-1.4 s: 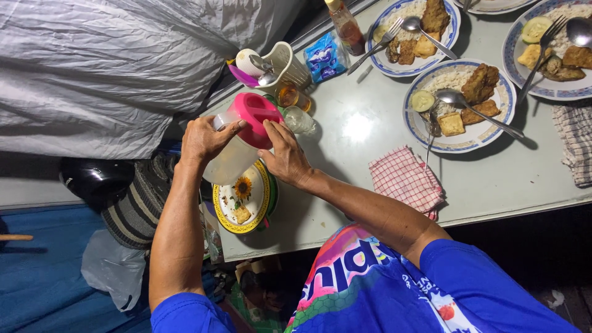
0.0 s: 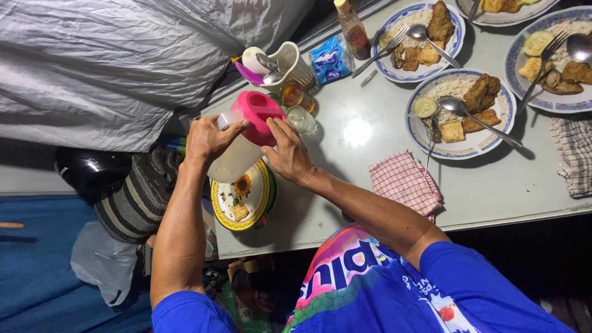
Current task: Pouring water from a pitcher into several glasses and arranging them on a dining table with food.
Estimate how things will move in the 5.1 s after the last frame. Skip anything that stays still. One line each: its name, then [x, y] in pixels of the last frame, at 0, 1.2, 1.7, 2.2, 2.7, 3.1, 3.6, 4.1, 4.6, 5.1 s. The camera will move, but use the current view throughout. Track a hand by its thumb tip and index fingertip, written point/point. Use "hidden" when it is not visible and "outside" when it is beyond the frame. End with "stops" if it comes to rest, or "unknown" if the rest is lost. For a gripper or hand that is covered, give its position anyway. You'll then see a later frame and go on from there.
plastic pitcher with pink lid: [243, 138] [222, 158] [192, 133] [216, 105] [236, 94] [251, 100] [256, 110] stops
clear glass mug: [302, 121] [302, 121] [302, 121] [302, 121] [302, 121] [302, 121] [302, 121] [302, 121] [302, 121] [314, 103]
left hand: [248, 123]/[229, 129] [213, 182]/[231, 195] [177, 155]/[199, 163] [198, 121]/[217, 132] [223, 114]/[238, 124] [227, 116]/[241, 125] [212, 133]/[205, 125] [295, 153]/[295, 135] [337, 125]/[326, 113] [341, 119]/[324, 104]
right hand: [265, 149]/[271, 119] [226, 172]/[203, 148] [200, 144]/[173, 124] [222, 119]/[205, 100] [239, 121]/[222, 98] [256, 124]/[247, 104] [306, 124]/[308, 106] [330, 125]/[332, 105] [355, 111]/[361, 82] [347, 115]/[348, 80]

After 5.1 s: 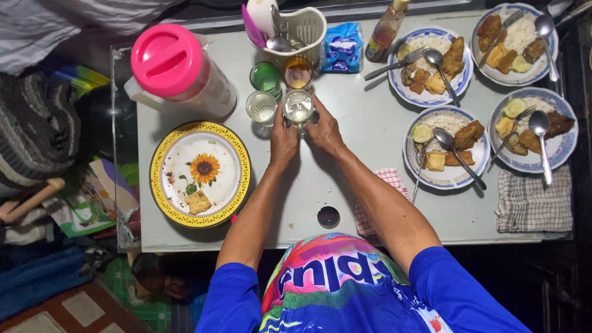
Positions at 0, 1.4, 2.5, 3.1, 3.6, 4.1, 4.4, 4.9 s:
clear glass mug: [298, 107] [382, 177] [553, 126] [551, 82] [542, 71] [537, 73] [540, 78] [551, 85]
left hand: [295, 124]/[281, 103] [364, 178]/[359, 149] [496, 136]/[497, 105] [490, 105]/[486, 77] [482, 98]/[477, 71] [477, 98]/[472, 73] [473, 102]/[470, 72] [467, 118]/[466, 98]
right hand: [303, 124]/[314, 93] [375, 182]/[397, 151] [505, 141]/[526, 111] [497, 107]/[511, 79] [487, 100]/[500, 70] [480, 101]/[496, 71] [484, 105]/[503, 78] [473, 124]/[487, 109]

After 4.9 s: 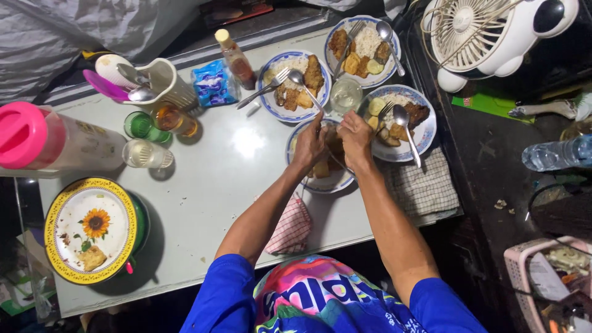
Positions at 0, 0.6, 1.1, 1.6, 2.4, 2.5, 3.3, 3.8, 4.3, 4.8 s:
clear glass mug: [146, 154] [146, 154] [146, 154] [146, 154] [167, 153] [167, 152] [187, 152] [254, 159] [314, 174] [428, 185]
left hand: [326, 127]/[320, 110] [286, 142]/[281, 127] [237, 159]/[232, 145] [203, 168]/[191, 160] [188, 165]/[163, 154] [188, 164]/[164, 152] [203, 165]/[183, 149] [253, 175]/[238, 151] [307, 188]/[295, 161] [413, 197]/[408, 167]
right hand: [340, 129]/[350, 111] [299, 136]/[306, 117] [249, 149]/[255, 130] [214, 159]/[218, 138] [190, 164]/[187, 132] [190, 163]/[186, 131] [205, 166]/[198, 136] [264, 174]/[272, 141] [315, 187]/[328, 158] [422, 207]/[446, 177]

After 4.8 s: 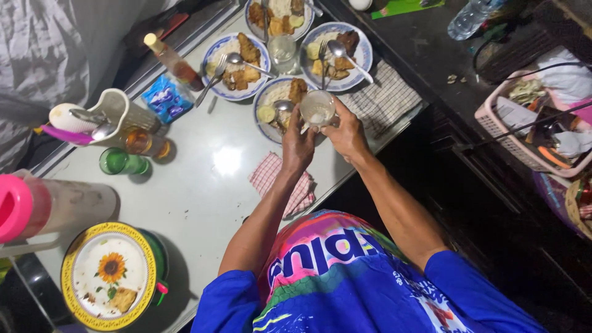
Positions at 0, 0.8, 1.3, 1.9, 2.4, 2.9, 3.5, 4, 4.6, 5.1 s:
clear glass mug: [317, 109] [357, 77] [349, 78] [343, 79] [349, 76] [355, 79] stops
left hand: [314, 127]/[296, 104] [357, 86]/[346, 64] [348, 87]/[339, 65] [341, 85]/[329, 65] [345, 88]/[331, 67] [342, 104]/[336, 85] [271, 131]/[259, 119] [208, 159]/[195, 151] [165, 161]/[149, 159] [144, 155]/[128, 155]
right hand: [321, 130]/[327, 95] [363, 86]/[361, 62] [355, 86]/[354, 63] [349, 86]/[355, 58] [354, 89]/[356, 69] [351, 107]/[355, 91] [281, 129]/[281, 110] [218, 149]/[216, 129] [177, 150]/[174, 131] [156, 148]/[151, 124]

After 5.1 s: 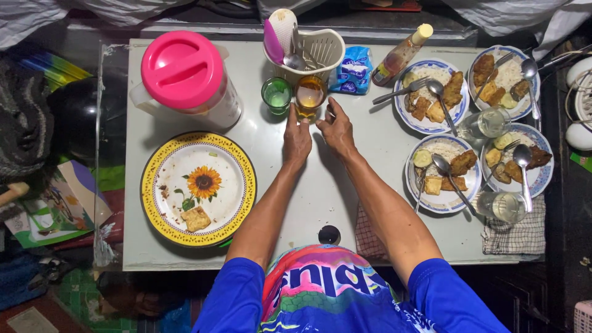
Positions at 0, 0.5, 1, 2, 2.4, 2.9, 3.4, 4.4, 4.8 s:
amber glass mug: [309, 96] [307, 103] [313, 114] [387, 134] [388, 129] [388, 128] [393, 122] stops
left hand: [306, 121]/[292, 105] [303, 120]/[291, 103] [312, 131]/[302, 114] [381, 150]/[380, 131] [384, 146]/[382, 127] [383, 145]/[379, 124] [362, 153]/[352, 132] [279, 122]/[264, 112] [274, 118]/[259, 102]
right hand: [318, 122]/[332, 97] [308, 119]/[320, 90] [317, 130]/[330, 104] [393, 154]/[409, 134] [396, 147]/[413, 128] [394, 147]/[414, 127] [367, 156]/[382, 144] [291, 121]/[300, 101] [283, 115]/[286, 87]

